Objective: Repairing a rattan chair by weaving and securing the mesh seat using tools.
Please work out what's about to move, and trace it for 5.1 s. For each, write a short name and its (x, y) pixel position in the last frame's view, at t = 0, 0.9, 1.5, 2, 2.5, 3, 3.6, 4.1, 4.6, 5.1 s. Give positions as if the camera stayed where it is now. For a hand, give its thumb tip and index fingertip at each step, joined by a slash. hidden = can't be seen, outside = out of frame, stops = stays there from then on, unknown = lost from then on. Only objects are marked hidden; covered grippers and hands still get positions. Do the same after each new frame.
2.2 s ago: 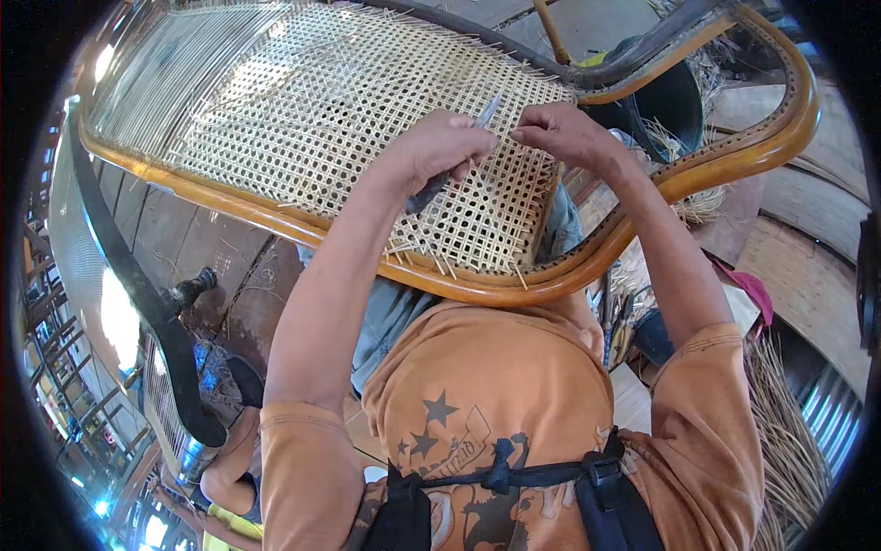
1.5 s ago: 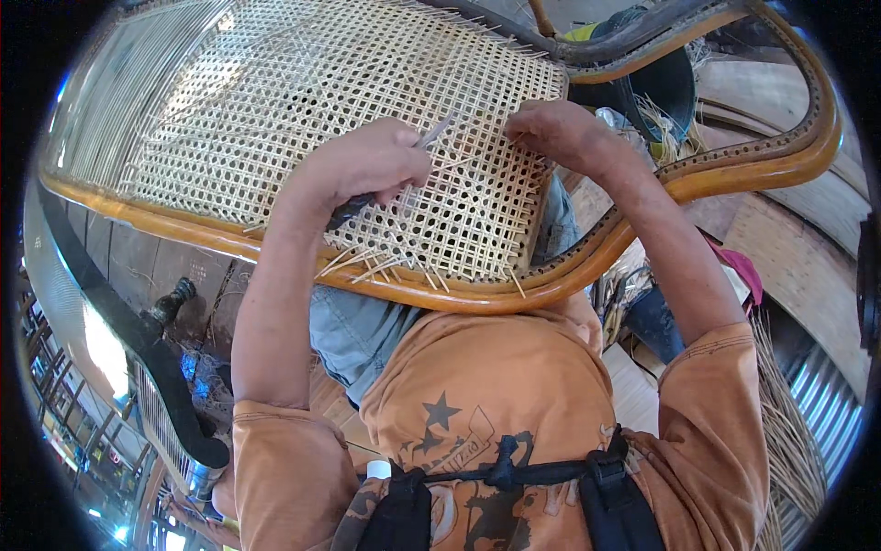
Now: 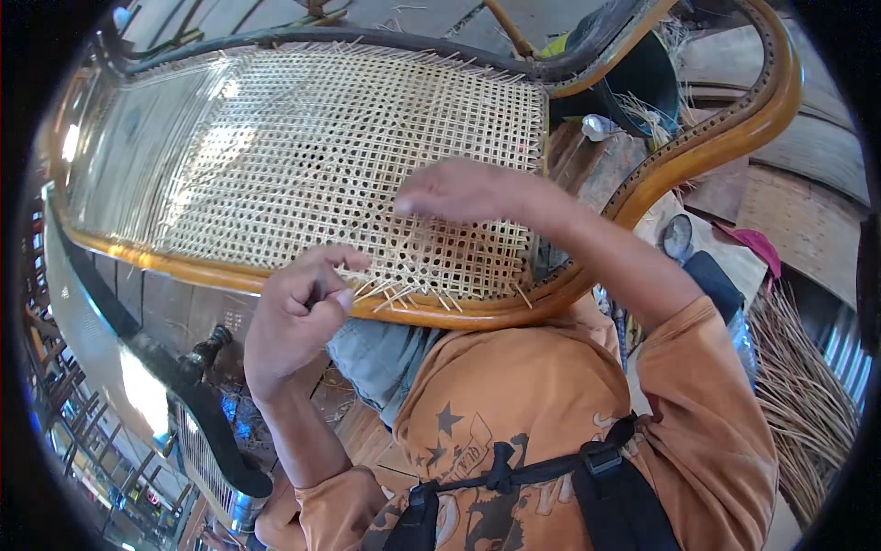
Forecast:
small knife with dark handle: (317, 292) (348, 180) (448, 180) (355, 181) (372, 168) (365, 178) (342, 184) (360, 179) (355, 165) (432, 186)
thin rattan strand: (379, 241) (462, 185) (478, 172) (470, 179) (487, 186) (475, 185) (459, 198) (471, 197) (461, 187) (473, 188)
left hand: (346, 300)/(340, 309) (418, 184)/(416, 180) (452, 190)/(431, 187) (433, 180)/(421, 176) (437, 188)/(435, 180) (445, 193)/(434, 185) (418, 193)/(410, 192) (429, 199)/(425, 195) (422, 198)/(421, 183) (433, 210)/(403, 203)
right hand: (401, 196)/(411, 186) (487, 181)/(490, 181) (498, 163)/(490, 162) (492, 177)/(496, 173) (501, 181)/(520, 186) (485, 185)/(491, 184) (465, 202)/(478, 202) (482, 201)/(491, 198) (470, 187)/(462, 183) (486, 196)/(493, 183)

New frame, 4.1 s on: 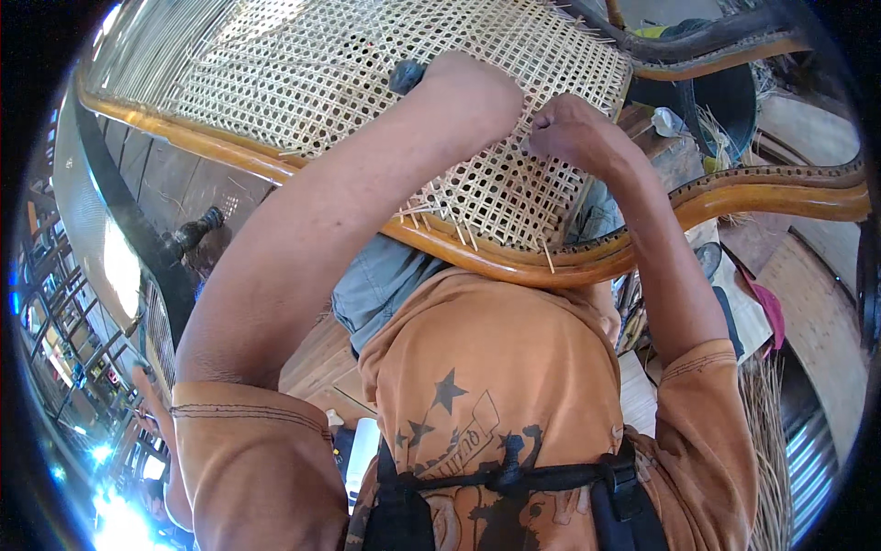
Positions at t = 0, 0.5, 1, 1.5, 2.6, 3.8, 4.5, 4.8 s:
small knife with dark handle: (409, 77) (408, 60) (486, 108) (474, 109) (471, 112) (456, 112) (462, 115) (471, 115)
thin rattan strand: (523, 135) (516, 121) (530, 127) (538, 124) (519, 127) (500, 133) (511, 127) (517, 121)
left hand: (479, 120)/(476, 116) (473, 115)/(475, 102) (480, 133)/(449, 116) (468, 132)/(447, 132) (462, 133)/(437, 141) (452, 134)/(425, 143) (472, 139)/(431, 137) (477, 139)/(441, 135)
right hand: (534, 143)/(544, 144) (527, 124)/(519, 117) (541, 139)/(553, 129) (557, 134)/(566, 130) (538, 128)/(553, 125) (524, 126)/(545, 124) (546, 127)/(554, 126) (550, 128)/(561, 131)

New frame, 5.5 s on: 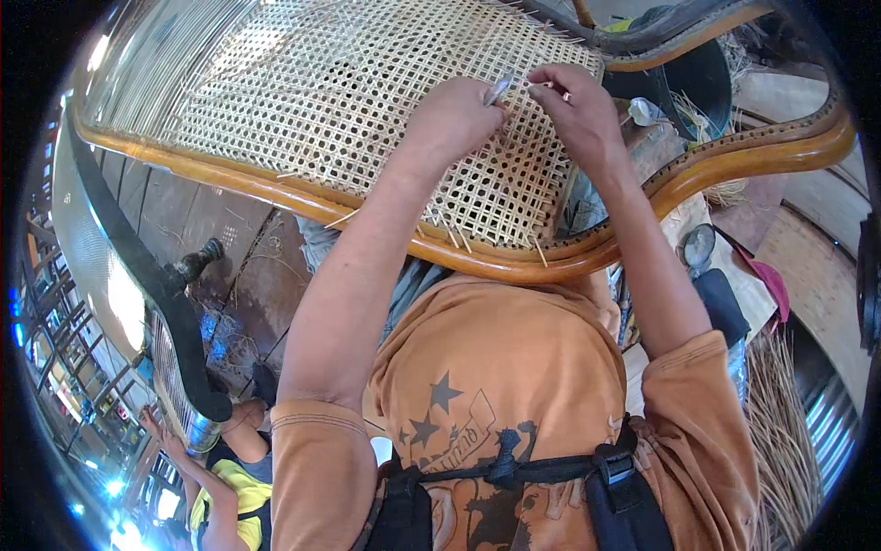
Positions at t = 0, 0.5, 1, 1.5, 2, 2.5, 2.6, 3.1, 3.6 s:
small knife with dark handle: (493, 94) (496, 86) (505, 83) (507, 77) (506, 75) (504, 70) (505, 71) (472, 125) (449, 144)
thin rattan strand: (523, 88) (508, 121) (517, 116) (517, 119) (516, 122) (514, 122) (515, 122) (510, 122) (498, 136)
left hand: (501, 119)/(494, 122) (501, 111)/(491, 113) (500, 109)/(492, 111) (506, 107)/(492, 117) (487, 113)/(486, 116) (492, 108)/(489, 116) (492, 107)/(488, 117) (472, 148)/(440, 145) (435, 154)/(414, 167)
right hand: (530, 96)/(528, 82) (516, 132)/(516, 124) (530, 136)/(525, 122) (534, 131)/(525, 115) (526, 130)/(522, 118) (526, 127)/(521, 118) (527, 126)/(522, 117) (528, 111)/(532, 92) (521, 129)/(529, 127)

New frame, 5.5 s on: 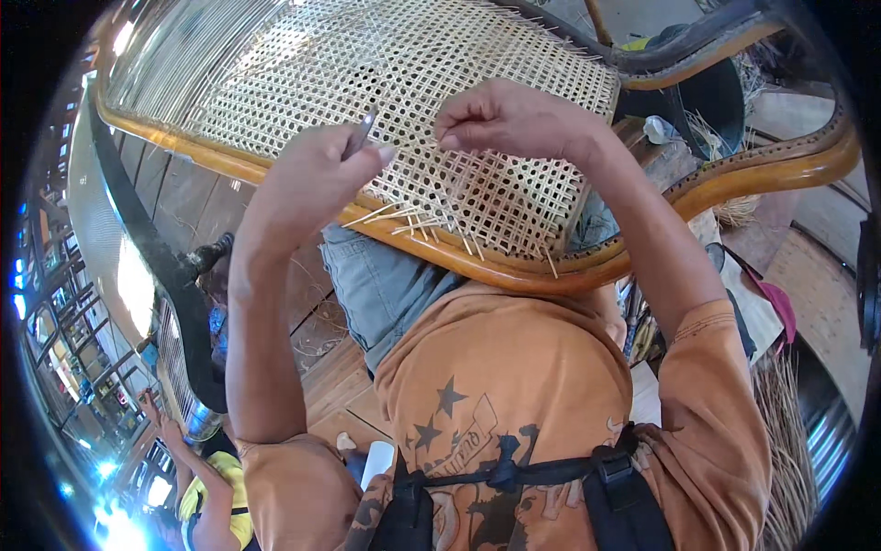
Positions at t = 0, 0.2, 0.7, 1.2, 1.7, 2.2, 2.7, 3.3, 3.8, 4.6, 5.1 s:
small knife with dark handle: (355, 141) (446, 139) (358, 144) (392, 104) (383, 132) (471, 136) (454, 129) (476, 142) (398, 148) (336, 168) (316, 190)
thin rattan strand: (416, 149) (485, 154) (491, 152) (509, 152) (496, 150) (493, 152) (479, 158) (489, 162) (459, 134) (384, 159) (395, 178)
left hand: (388, 155)/(351, 182) (463, 151)/(426, 166) (446, 142)/(434, 143) (457, 137)/(458, 135) (470, 146)/(451, 145) (466, 156)/(443, 146) (456, 145)/(435, 141) (468, 161)/(454, 151) (391, 163)/(379, 157) (347, 182)/(336, 180) (343, 200)/(340, 201)
right hand: (449, 153)/(453, 151) (502, 163)/(507, 156) (517, 159)/(520, 156) (522, 154)/(525, 156) (509, 157)/(512, 155) (508, 157)/(510, 147) (509, 155)/(516, 148) (514, 154)/(517, 149) (514, 147)/(506, 138) (424, 145)/(420, 138) (452, 165)/(446, 157)

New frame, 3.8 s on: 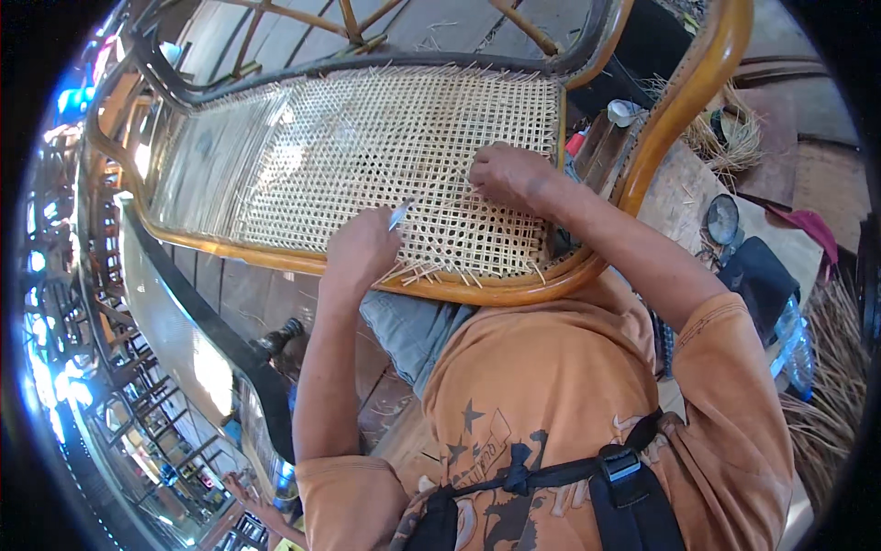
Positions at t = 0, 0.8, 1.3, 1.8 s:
small knife with dark handle: (395, 219) (346, 249) (338, 268) (367, 246)
thin rattan strand: (438, 193) (381, 233) (397, 244) (405, 241)
left hand: (392, 233)/(383, 231) (356, 257)/(350, 257) (360, 271)/(360, 272) (387, 251)/(383, 254)
right hand: (486, 187)/(479, 181) (407, 213)/(408, 207) (440, 219)/(434, 215) (424, 235)/(425, 230)

